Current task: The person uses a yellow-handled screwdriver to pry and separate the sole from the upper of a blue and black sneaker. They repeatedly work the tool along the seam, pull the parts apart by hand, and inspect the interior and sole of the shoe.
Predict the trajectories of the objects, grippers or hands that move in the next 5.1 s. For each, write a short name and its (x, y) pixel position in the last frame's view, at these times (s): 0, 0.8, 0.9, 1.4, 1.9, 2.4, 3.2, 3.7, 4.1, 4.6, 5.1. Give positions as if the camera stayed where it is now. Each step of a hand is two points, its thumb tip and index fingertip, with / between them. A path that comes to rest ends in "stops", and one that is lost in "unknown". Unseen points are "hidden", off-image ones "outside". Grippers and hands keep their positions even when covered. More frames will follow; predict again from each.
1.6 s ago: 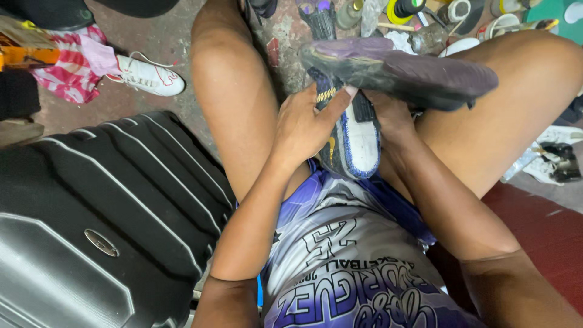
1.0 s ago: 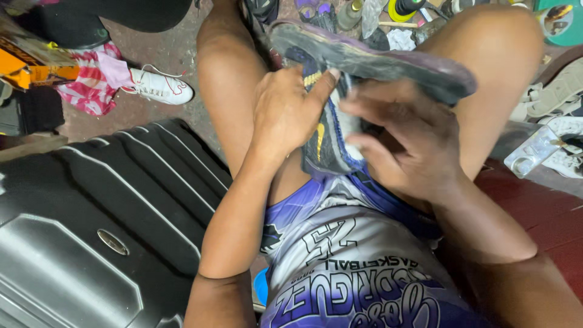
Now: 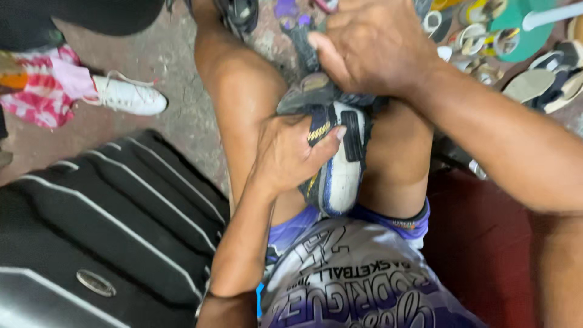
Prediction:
blue and black sneaker with peeling sole: (332, 137) (339, 127) (336, 125) (333, 122) (333, 126) (329, 117) (339, 136) (343, 140) (357, 164) (347, 156) (355, 91)
left hand: (339, 130)/(323, 133) (339, 108)/(323, 119) (339, 109)/(318, 121) (337, 117)/(317, 121) (335, 112)/(319, 114) (335, 115)/(313, 123) (343, 122)/(322, 124) (327, 149)/(300, 134) (370, 154)/(388, 79) (356, 91)/(358, 49) outside
right hand: (316, 41)/(345, 51) (279, 58)/(322, 50) (279, 34)/(321, 44) (276, 6)/(308, 20) (289, 77)/(321, 54) (276, 21)/(316, 29) (349, 98)/(347, 84) (332, 173)/(361, 106) (344, 190)/(348, 146) (365, 197)/(349, 152) (352, 131)/(357, 82)

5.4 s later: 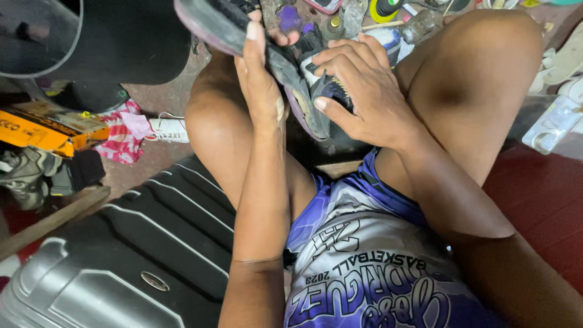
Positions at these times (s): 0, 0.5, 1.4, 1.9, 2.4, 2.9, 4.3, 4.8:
blue and black sneaker with peeling sole: (323, 77) (325, 45) (353, 31) (361, 33) (358, 44) (319, 29) (247, 4) outside
left hand: (247, 32)/(258, 14) (241, 50)/(239, 17) (314, 63)/(309, 56) (297, 78)/(296, 52) (308, 59)/(293, 71) (290, 17)/(313, 55) (247, 43)/(230, 21) (196, 47)/(163, 32)
right hand: (317, 106)/(322, 76) (335, 89)/(341, 67) (344, 49)/(340, 36) (365, 42)/(356, 29) (373, 32)/(359, 26) (366, 31)/(350, 18) (394, 46)/outside (455, 31)/(435, 32)

